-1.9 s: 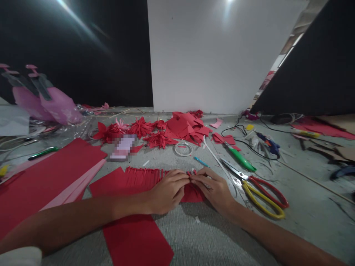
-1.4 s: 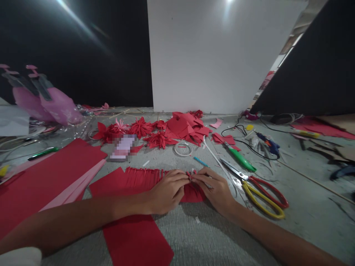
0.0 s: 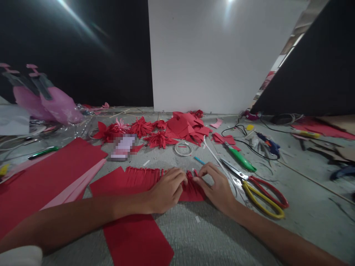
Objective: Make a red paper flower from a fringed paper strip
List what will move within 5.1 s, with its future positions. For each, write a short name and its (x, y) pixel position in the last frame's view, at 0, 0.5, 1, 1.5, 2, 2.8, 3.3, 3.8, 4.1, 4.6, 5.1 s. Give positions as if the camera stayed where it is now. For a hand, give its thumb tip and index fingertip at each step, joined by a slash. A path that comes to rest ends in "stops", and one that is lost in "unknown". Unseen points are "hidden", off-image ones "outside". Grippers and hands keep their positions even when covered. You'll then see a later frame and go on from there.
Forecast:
left hand: (180, 185)/(187, 187) (188, 195)/(197, 192) (188, 195)/(196, 194) (188, 193)/(201, 185) (188, 186)/(195, 182) (187, 184)/(194, 180) (188, 188)/(196, 184) stops
right hand: (196, 175)/(200, 178) (197, 176)/(189, 164) (198, 174)/(190, 165) (202, 175)/(196, 168) (199, 177)/(192, 175) (197, 179)/(189, 176) (195, 179)/(190, 178) (197, 177)/(192, 177) (195, 178)/(192, 180) (196, 178)/(191, 177) (196, 179)/(191, 180)

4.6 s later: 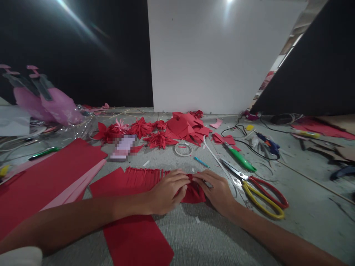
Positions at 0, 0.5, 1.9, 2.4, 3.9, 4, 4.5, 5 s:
left hand: (187, 187)/(194, 183) (187, 188)/(195, 183) (186, 189)/(194, 185) (191, 206)/(202, 193) (190, 197)/(202, 183) (190, 197)/(201, 183) (190, 198)/(200, 185) (190, 200)/(201, 187)
right hand: (196, 178)/(191, 177) (195, 179)/(191, 180) (194, 177)/(197, 178) (202, 179)/(195, 167) (206, 178)/(198, 174) (204, 179)/(196, 175) (203, 184)/(196, 181) (205, 181)/(199, 179)

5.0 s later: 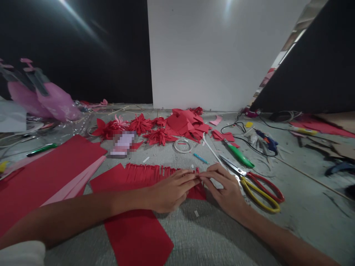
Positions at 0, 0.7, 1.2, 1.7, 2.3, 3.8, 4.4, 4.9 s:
left hand: (189, 195)/(200, 182) (186, 192)/(199, 182) (187, 191)/(198, 184) (187, 191)/(199, 184) (186, 192)/(199, 184) (181, 192)/(198, 184) (183, 191)/(199, 184) (187, 192)/(201, 184)
right hand: (204, 176)/(198, 175) (204, 176)/(197, 175) (200, 185)/(195, 179) (203, 183)/(196, 179) (202, 183)/(195, 181) (200, 179)/(207, 182) (202, 176)/(196, 162) (203, 178)/(199, 167)

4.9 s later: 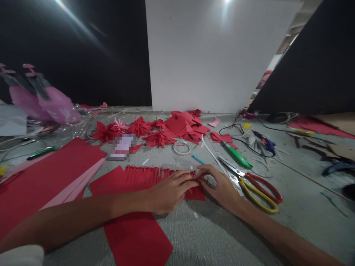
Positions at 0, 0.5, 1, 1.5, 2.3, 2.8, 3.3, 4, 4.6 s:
left hand: (186, 194)/(200, 186) (183, 195)/(201, 182) (179, 195)/(201, 180) (181, 192)/(202, 180) (183, 194)/(198, 186) (180, 184)/(190, 176) (184, 191)/(187, 189) (183, 187)/(191, 186) (184, 190)/(189, 190)
right hand: (202, 179)/(197, 169) (202, 180)/(198, 168) (204, 178)/(198, 172) (201, 180)/(197, 181) (202, 181)/(195, 176) (194, 174)/(190, 172) (193, 183)/(186, 176) (195, 183)/(189, 181) (193, 185)/(187, 182)

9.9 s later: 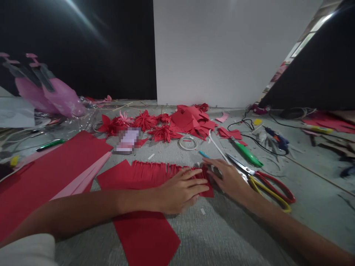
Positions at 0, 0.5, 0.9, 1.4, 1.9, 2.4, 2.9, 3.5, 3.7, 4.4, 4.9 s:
left hand: (199, 198)/(210, 190) (198, 202)/(209, 192) (196, 202)/(209, 192) (198, 200)/(207, 192) (198, 198)/(209, 182) (198, 198)/(210, 180) (195, 201)/(208, 187) (194, 201)/(209, 188) (195, 200)/(209, 188) (194, 200)/(210, 187) (185, 192)/(204, 175)
right hand: (209, 169)/(201, 160) (209, 168)/(204, 162) (209, 170)/(202, 157) (213, 166)/(209, 158) (212, 175)/(205, 169) (212, 174)/(205, 174) (211, 183)/(205, 183) (211, 181)/(207, 184) (212, 181)/(206, 182) (212, 180)/(205, 183) (214, 176)/(210, 179)

